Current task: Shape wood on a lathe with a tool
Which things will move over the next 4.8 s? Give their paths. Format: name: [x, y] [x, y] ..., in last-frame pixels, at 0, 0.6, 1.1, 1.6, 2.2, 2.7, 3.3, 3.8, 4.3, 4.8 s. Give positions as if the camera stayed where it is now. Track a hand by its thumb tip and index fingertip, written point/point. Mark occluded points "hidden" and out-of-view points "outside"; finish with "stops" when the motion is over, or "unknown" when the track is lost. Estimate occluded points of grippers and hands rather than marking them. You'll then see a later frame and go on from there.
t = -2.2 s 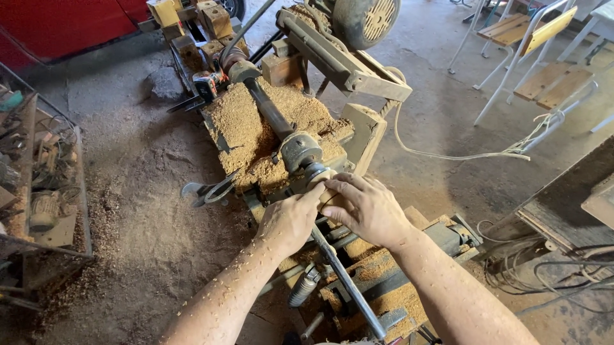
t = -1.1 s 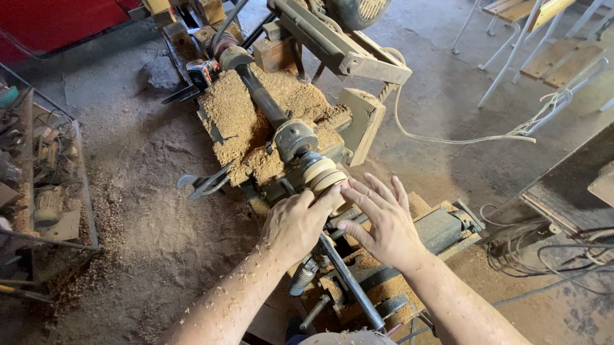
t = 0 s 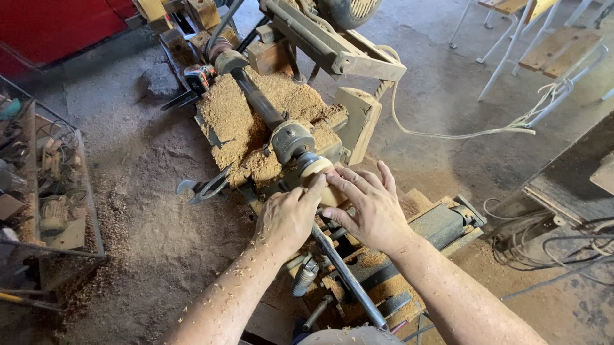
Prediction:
pink sandpaper strip: [328, 172] [348, 189] [349, 194] [354, 213] [346, 211] [373, 223] [344, 207] [346, 203] [349, 201] [349, 194]
left hand: [318, 200]/[322, 180] [332, 210]/[344, 190] [336, 215]/[342, 198] [338, 233]/[352, 220] [327, 226]/[337, 215] [389, 282]/[387, 256] [377, 287]/[363, 285] [372, 269]/[360, 262] [371, 268]/[368, 236] [370, 268]/[371, 226]
right hand: [322, 213]/[328, 175] [341, 229]/[348, 191] [345, 231]/[351, 200] [363, 206]/[366, 199] [357, 206]/[363, 209] [378, 213]/[368, 223] [344, 207]/[361, 222] [349, 207]/[364, 214] [353, 200]/[363, 216] [348, 189]/[344, 204]

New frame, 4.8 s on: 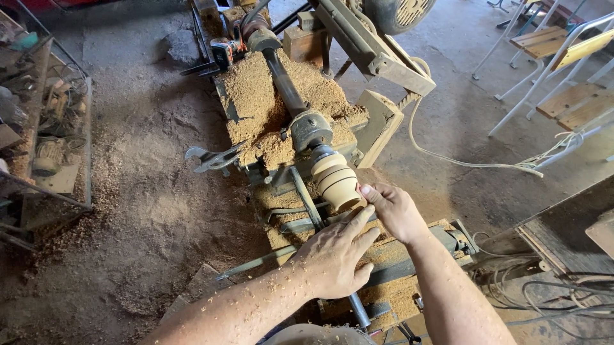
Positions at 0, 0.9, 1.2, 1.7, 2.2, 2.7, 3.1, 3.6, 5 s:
pink sandpaper strip: [361, 193] [351, 202] [375, 198] [371, 195] [358, 179] [360, 180] [345, 167] [358, 185] hidden
left hand: [369, 267]/[378, 227] [366, 263]/[355, 256] [367, 257]/[356, 248] [340, 219]/[344, 226] [329, 189]/[339, 178] [330, 197]/[345, 187] [322, 173]/[337, 168] [336, 203]/[346, 196] [317, 199]/[340, 183]
right hand: [362, 187]/[353, 201] [353, 200]/[371, 213] [376, 203]/[380, 223] [357, 192]/[359, 200] [348, 178]/[359, 183] [349, 179]/[360, 184] [339, 166]/[352, 173] [349, 184]/[361, 181] [337, 199]/[335, 175]

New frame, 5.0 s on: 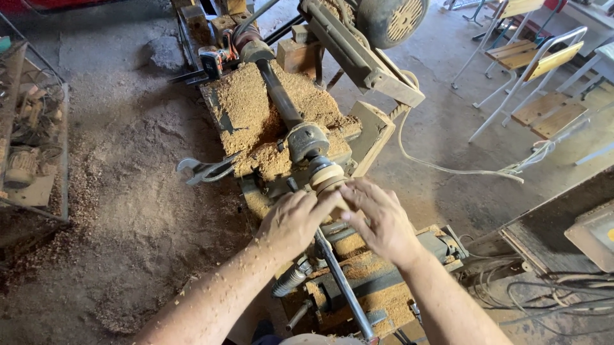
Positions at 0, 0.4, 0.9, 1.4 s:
pink sandpaper strip: hidden [328, 171] [319, 172] [279, 202]
left hand: [318, 211]/[340, 195] [321, 177]/[314, 182] [311, 173]/[305, 184] [260, 216]/[256, 232]
right hand: [340, 212]/[336, 187] [335, 171]/[340, 166] [331, 172]/[340, 166] [355, 230]/[356, 243]

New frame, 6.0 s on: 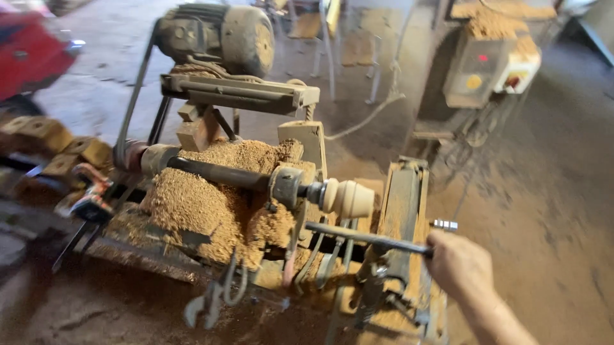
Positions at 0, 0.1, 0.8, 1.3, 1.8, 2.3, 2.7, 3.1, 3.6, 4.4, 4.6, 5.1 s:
round brown wax lump: hidden [260, 344] [368, 207] [350, 192] [359, 193] [351, 191] [344, 189] [336, 188] [321, 190] [311, 193] [311, 191] [300, 192]
right hand: [421, 245]/[431, 258] [412, 251]/[416, 233] [374, 224]/[369, 187] [356, 198]/[342, 175] [367, 200]/[350, 177] [356, 199]/[342, 179] [349, 198]/[338, 176] [344, 199]/[330, 177] [327, 199]/[312, 177] [315, 204]/[306, 180] [316, 206]/[312, 179] [305, 204]/[292, 181]

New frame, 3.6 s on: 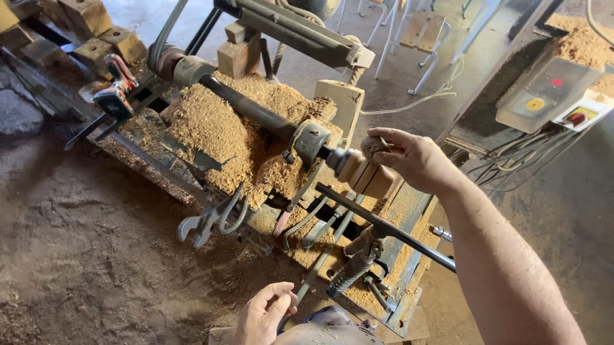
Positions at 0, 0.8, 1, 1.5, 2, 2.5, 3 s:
round brown wax lump: [374, 148] [363, 146] [364, 144] [352, 140] [349, 148] [326, 224] [357, 188]
left hand: [286, 296]/[295, 289] [282, 295]/[290, 289] [280, 297]/[289, 290] [278, 295]/[286, 287] [278, 290]/[286, 281] [332, 241]/[330, 215] [365, 193]/[340, 192]
right hand: [377, 158]/[370, 132] [362, 158]/[363, 132] [363, 160]/[370, 134] [353, 153]/[349, 127] [350, 161]/[343, 138] [328, 250]/[339, 218] [367, 232]/[373, 202]

